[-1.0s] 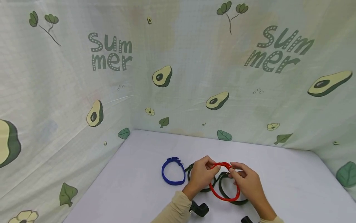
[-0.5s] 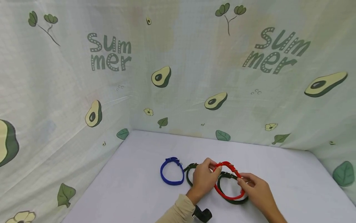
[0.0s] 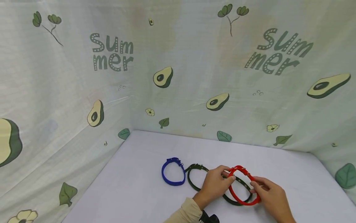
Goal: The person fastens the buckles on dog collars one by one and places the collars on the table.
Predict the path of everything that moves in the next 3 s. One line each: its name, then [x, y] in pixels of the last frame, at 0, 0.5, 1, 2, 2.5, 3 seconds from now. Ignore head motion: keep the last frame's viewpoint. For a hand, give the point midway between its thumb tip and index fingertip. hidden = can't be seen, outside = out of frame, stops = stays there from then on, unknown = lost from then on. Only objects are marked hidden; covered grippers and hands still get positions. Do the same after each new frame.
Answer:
red dog collar: [244, 185] [257, 188] [267, 191] [266, 192] [268, 192] [269, 194]
left hand: [237, 177] [251, 185] [261, 193] [260, 186] stops
right hand: [255, 184] [271, 185] [281, 187] [284, 192] [286, 193] [288, 195]

